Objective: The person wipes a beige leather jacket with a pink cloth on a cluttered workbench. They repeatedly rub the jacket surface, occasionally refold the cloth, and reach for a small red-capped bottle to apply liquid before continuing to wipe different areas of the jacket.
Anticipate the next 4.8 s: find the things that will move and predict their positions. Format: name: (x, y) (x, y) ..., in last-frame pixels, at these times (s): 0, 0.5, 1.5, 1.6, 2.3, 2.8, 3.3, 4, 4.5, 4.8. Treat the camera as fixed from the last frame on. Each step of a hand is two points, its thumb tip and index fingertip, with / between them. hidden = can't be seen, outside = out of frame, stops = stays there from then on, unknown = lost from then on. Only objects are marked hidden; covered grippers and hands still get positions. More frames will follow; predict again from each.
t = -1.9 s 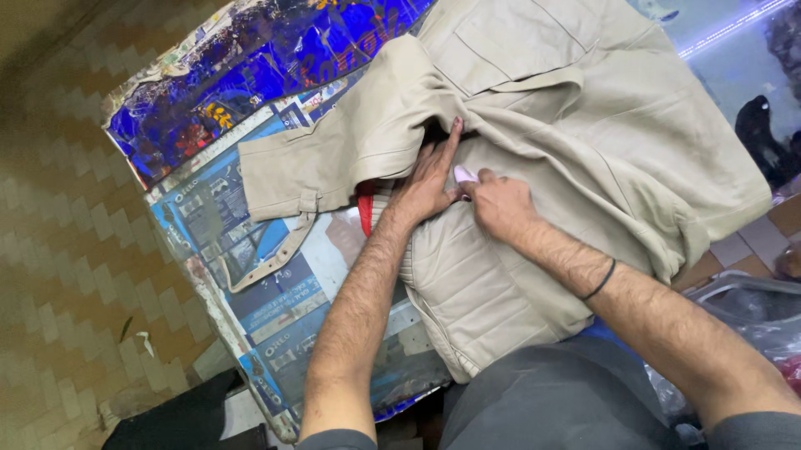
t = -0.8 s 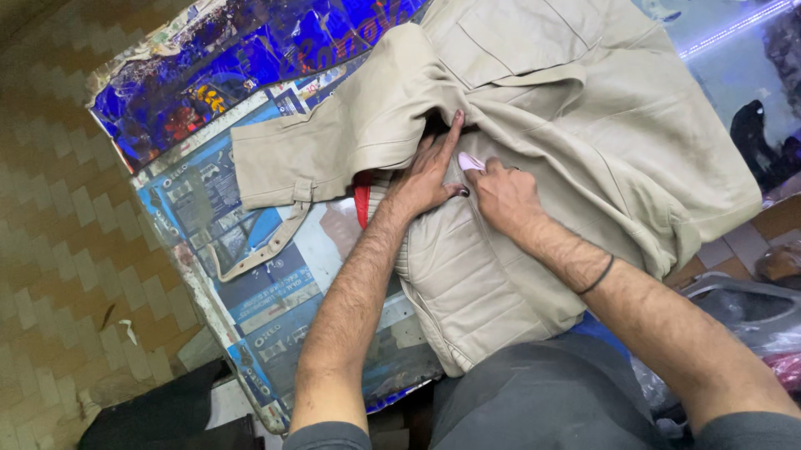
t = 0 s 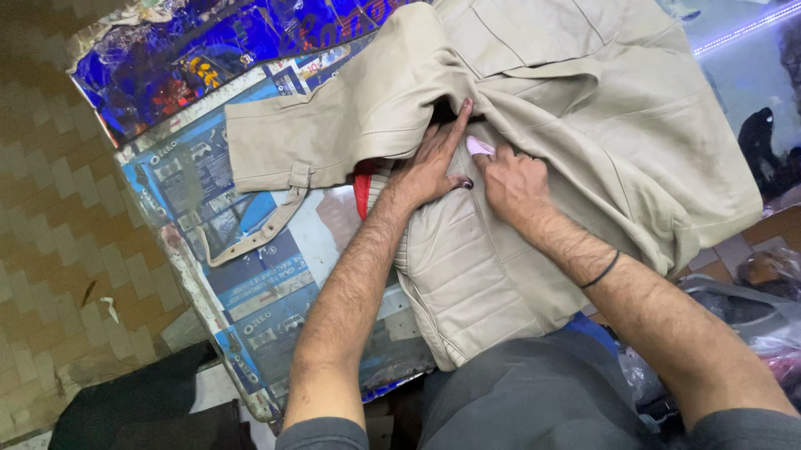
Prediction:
pink wiping cloth: (481, 148) (484, 147) (480, 154) (478, 143) (468, 200) (488, 273) (554, 272) (554, 270) (522, 239) (498, 227)
left hand: (469, 188)/(467, 102) (468, 188)/(466, 103) (469, 186)/(467, 101) (468, 183)/(467, 101) (438, 126)/(453, 88) (435, 118)/(452, 92) (480, 244)/(457, 195) (497, 281)/(489, 243) (488, 245)/(478, 209) (488, 246)/(469, 192)
right hand: (491, 171)/(479, 153) (493, 175)/(480, 162) (482, 181)/(481, 170) (480, 175)/(478, 159) (480, 222)/(463, 209) (518, 293)/(483, 273) (554, 267)/(544, 249) (558, 263)/(547, 256) (530, 258)/(519, 246) (506, 250)/(492, 229)

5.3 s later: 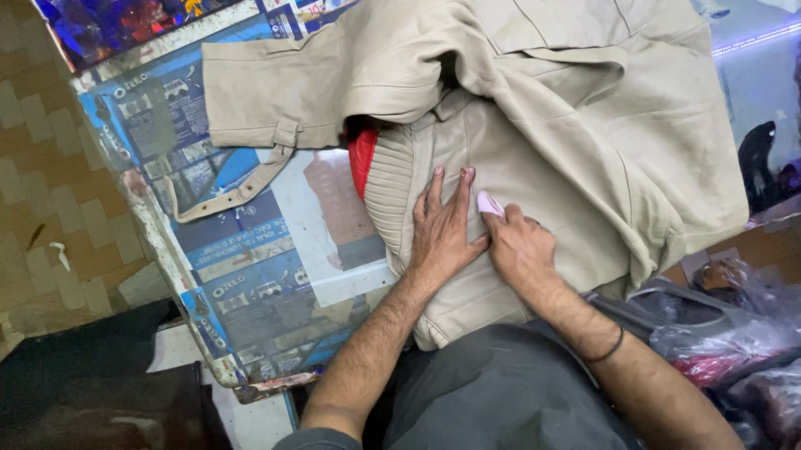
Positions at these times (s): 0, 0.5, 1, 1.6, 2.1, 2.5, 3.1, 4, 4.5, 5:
beige leather jacket: (532, 117) (532, 117) (532, 117) (532, 117) (532, 117) (532, 117) (529, 160) (521, 156) (497, 163) (497, 163)
pink wiping cloth: (489, 205) (486, 185) (488, 185) (497, 221) (494, 213) (674, 222) (671, 108) (569, 26) outside (718, 11)
left hand: (487, 241)/(464, 170) (488, 241)/(464, 169) (494, 239)/(463, 166) (494, 240)/(468, 165) (483, 237)/(462, 170) (488, 225)/(480, 189) (448, 271)/(432, 272) (542, 199)/(508, 156) (533, 221)/(491, 183) (533, 182)/(521, 143)
right hand: (495, 232)/(485, 209) (494, 221)/(482, 198) (496, 225)/(487, 202) (506, 245)/(492, 223) (503, 245)/(488, 219) (713, 185)/(707, 181) (697, 59)/(699, 31) outside outside outside

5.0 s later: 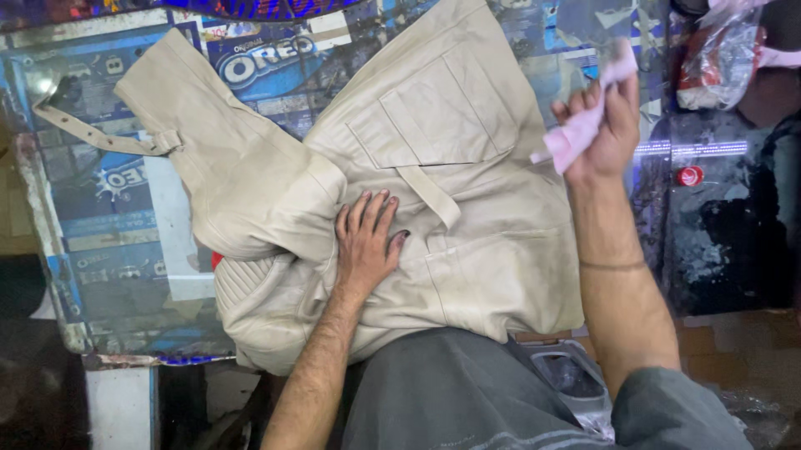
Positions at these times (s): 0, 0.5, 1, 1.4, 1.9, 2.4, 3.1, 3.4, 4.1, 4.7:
pink wiping cloth: (578, 131) (573, 305) (549, 288) (565, 288) (523, 332) (481, 381) (472, 349) (460, 342) (454, 343) (486, 341)
left hand: (401, 237)/(393, 200) (396, 225)/(392, 193) (394, 226)/(392, 194) (395, 228)/(393, 197) (432, 308)/(449, 291) (468, 369)/(493, 349) (452, 333)/(452, 319) (460, 304)/(458, 288) (471, 293)/(468, 277) (488, 330)/(490, 308)
right hand: (614, 88)/(621, 53) (602, 274)/(592, 257) (575, 259)/(568, 248) (596, 264)/(580, 250) (542, 314)/(528, 303) (487, 374)/(481, 366) (492, 348)/(479, 347) (498, 344)/(483, 336) (494, 344)/(486, 341) (514, 330)/(512, 320)

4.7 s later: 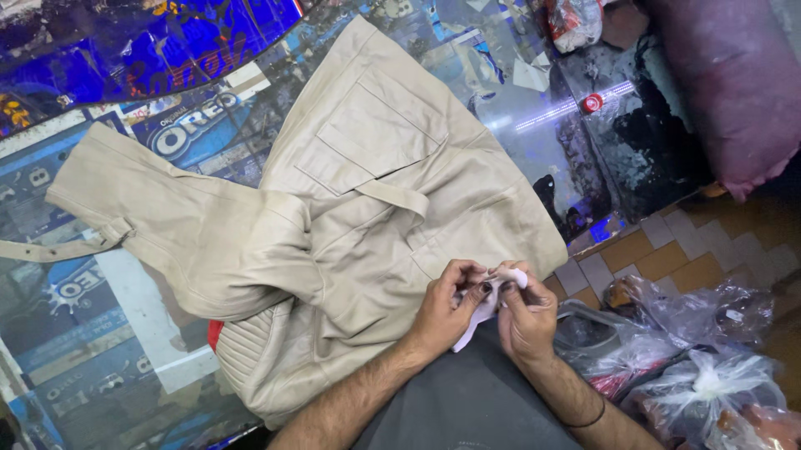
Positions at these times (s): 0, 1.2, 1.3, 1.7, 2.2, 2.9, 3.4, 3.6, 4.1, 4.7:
pink wiping cloth: (486, 304) (502, 152) (501, 145) (498, 141) (498, 153) (536, 191) (515, 213) (543, 204) (606, 112) (594, 101)
left hand: (483, 293)/(477, 273) (493, 186)/(495, 159) (494, 185)/(497, 155) (490, 187)/(492, 161) (488, 189)/(491, 163) (489, 188)/(493, 160) (487, 186)/(483, 160) (487, 185)/(485, 160) stops
right hand: (505, 283)/(500, 274) (504, 164)/(490, 150) (505, 162)/(491, 148) (501, 158)/(490, 144) (501, 166)/(486, 152) (539, 180)/(534, 165) (521, 205)/(517, 194) (557, 184)/(553, 174) (608, 118)/(596, 102) (594, 110)/(587, 100)

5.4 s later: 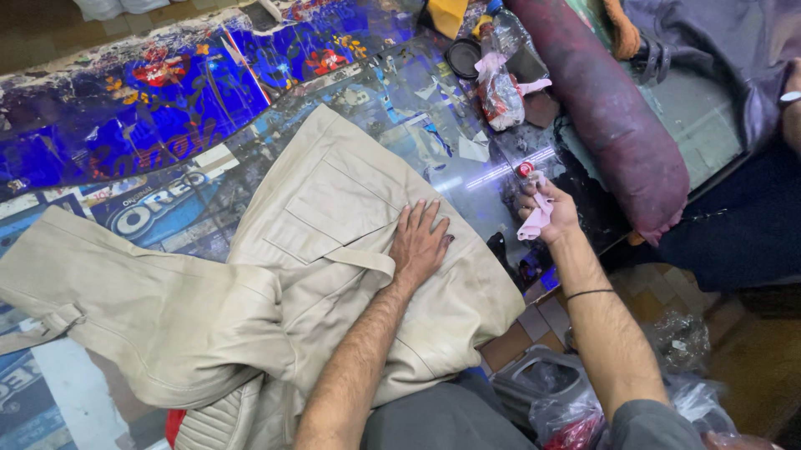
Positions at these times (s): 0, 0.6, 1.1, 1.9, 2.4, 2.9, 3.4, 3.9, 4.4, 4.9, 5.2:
pink wiping cloth: (536, 216) (459, 203) (456, 206) (452, 206) (453, 209) (473, 219) (447, 228) (433, 209) (416, 211) (435, 223) (429, 217)
left hand: (449, 240)/(446, 220) (449, 240)/(450, 220) (447, 241)/(448, 221) (446, 242)/(447, 220) (443, 242)/(445, 223) (440, 245)/(442, 227) (430, 250)/(432, 234) (430, 254)/(427, 237) (427, 257)/(426, 240) (430, 249)/(429, 228) (433, 251)/(430, 228)
right hand: (539, 180)/(529, 169) (461, 211)/(452, 198) (458, 217)/(447, 205) (455, 220)/(444, 209) (455, 221)/(444, 210) (476, 213)/(468, 200) (443, 221)/(447, 207) (425, 190)/(428, 178) (415, 197)/(411, 186) (444, 237)/(431, 221) (441, 237)/(427, 222)

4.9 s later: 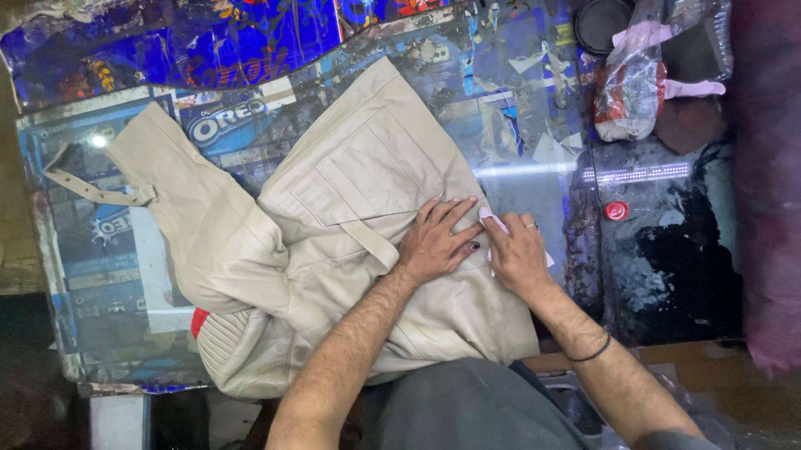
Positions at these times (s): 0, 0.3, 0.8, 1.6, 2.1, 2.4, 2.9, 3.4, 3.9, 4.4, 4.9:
right hand: (496, 240)/(486, 218) (493, 239)/(485, 216) (493, 246)/(484, 221) (500, 245)/(492, 226) (501, 240)/(489, 222) (504, 243)/(487, 221) (502, 241)/(490, 222) (503, 240)/(490, 218) (503, 240)/(490, 219) (504, 239)/(490, 219) (513, 247)/(496, 230)

